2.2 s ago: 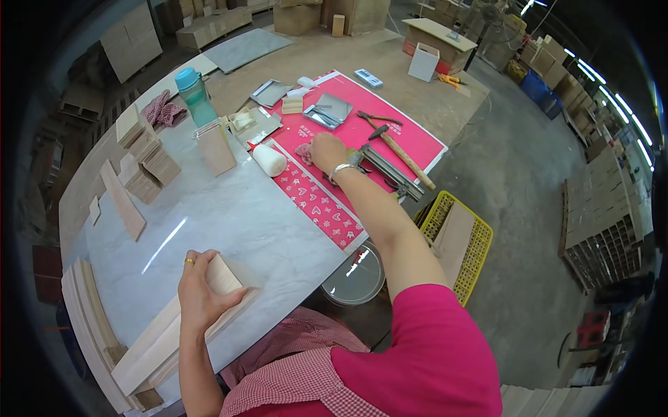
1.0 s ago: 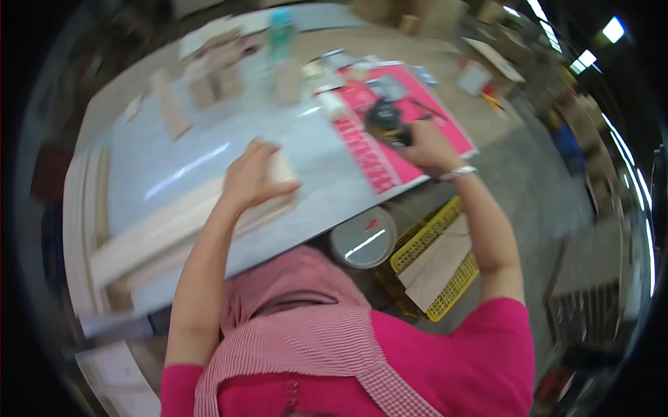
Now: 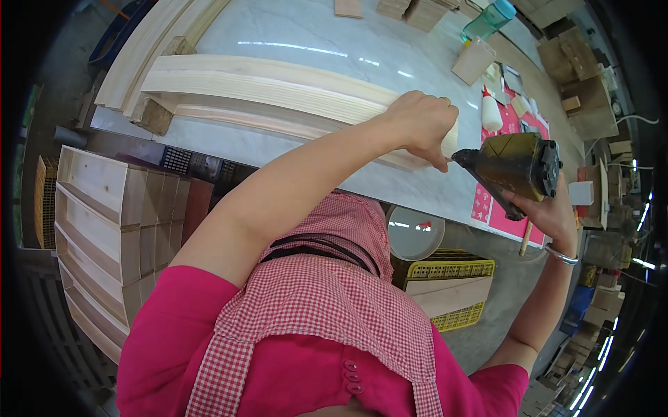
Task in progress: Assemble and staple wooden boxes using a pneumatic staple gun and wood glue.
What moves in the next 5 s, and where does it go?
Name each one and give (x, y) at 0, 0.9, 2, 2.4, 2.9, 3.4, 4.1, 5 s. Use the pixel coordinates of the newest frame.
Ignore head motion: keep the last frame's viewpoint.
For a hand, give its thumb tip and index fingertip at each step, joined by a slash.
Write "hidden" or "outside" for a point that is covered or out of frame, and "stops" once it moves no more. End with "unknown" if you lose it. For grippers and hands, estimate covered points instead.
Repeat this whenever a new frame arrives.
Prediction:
long wooden box frame: (303, 104) (304, 101) (308, 103) (343, 110) (303, 130) (313, 134) (299, 128) (313, 128)
pneumatic staple gun: (511, 169) (514, 136) (533, 156) (549, 197) (551, 165) (505, 90) (454, 48) (466, 48)
left hand: (440, 167)/(440, 125) (440, 167)/(435, 125) (377, 188)/(380, 154) (371, 163)/(366, 147) (282, 172)/(300, 141) (292, 129)/(301, 73) (291, 104)/(308, 78) (302, 82)/(315, 83)
right hand: (510, 194)/(524, 168) (512, 157)/(524, 133) (523, 175)/(535, 154) (543, 221)/(557, 199) (544, 196)/(562, 160) (503, 123)/(508, 81) (443, 94)/(443, 58) (451, 90)/(461, 71)

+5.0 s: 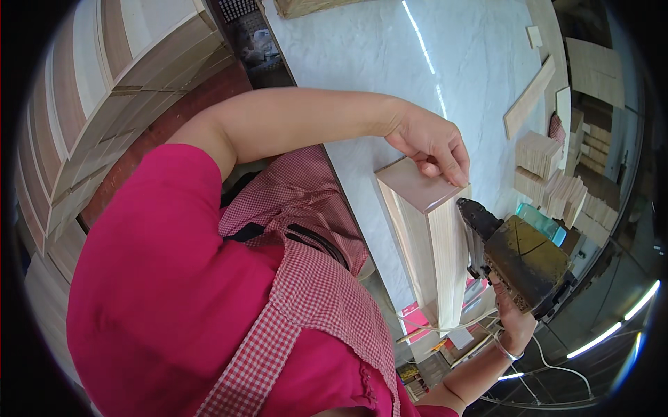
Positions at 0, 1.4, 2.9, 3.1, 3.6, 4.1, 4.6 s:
long wooden box frame: (435, 259) (437, 255) (433, 267) (431, 262) (420, 167) (428, 191) (428, 191)
pneumatic staple gun: (520, 261) (532, 245) (508, 266) (505, 267) (478, 341) (437, 308) (426, 325)
left hand: (458, 189)/(457, 188) (420, 219)/(465, 182) (418, 178)/(446, 165) (416, 179)/(445, 160) (401, 54)/(389, 38) (404, 254)/(417, 256) (376, 282)/(386, 287)
right hand: (490, 285)/(504, 277) (499, 269)/(521, 257) (479, 299)/(503, 278) (480, 294)/(508, 274) (461, 335)/(471, 334) (420, 301)/(431, 306) (408, 285)/(416, 286)

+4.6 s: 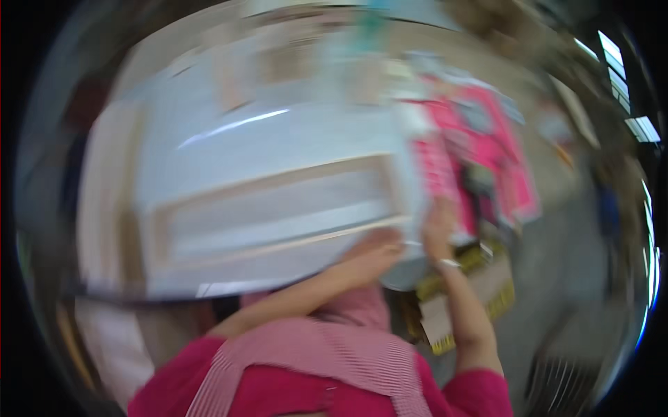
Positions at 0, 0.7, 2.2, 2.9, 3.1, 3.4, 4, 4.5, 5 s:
left hand: (385, 262)/(398, 249) (361, 255)/(384, 234) (360, 257)/(380, 235) (361, 260)/(381, 238) (360, 260)/(381, 238) (357, 252)/(375, 228) (365, 257)/(376, 231) (363, 254)/(374, 231) (363, 251)/(375, 230)
right hand: (426, 209)/(431, 196) (402, 199)/(409, 193) (408, 198)/(409, 198) (417, 271)/(419, 265) (426, 259)/(428, 256) (409, 201)/(412, 199) (409, 194)/(411, 195) stops

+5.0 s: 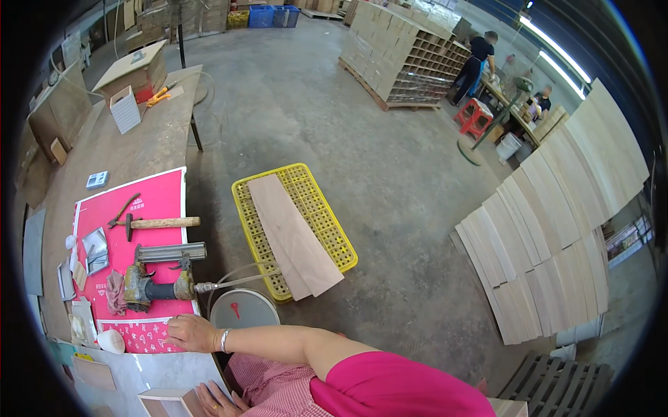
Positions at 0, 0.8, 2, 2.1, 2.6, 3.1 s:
long wooden box frame: (172, 404) (172, 404) (172, 404) (172, 404) outside outside
left hand: (233, 389)/(209, 382) (232, 389)/(210, 382) (253, 392)/(234, 388) outside outside unknown
right hand: (170, 344)/(176, 338) (171, 342)/(176, 337) (172, 307)/(176, 299) (175, 300)/(176, 292) (179, 333)/(165, 332) (111, 341)/(115, 334)

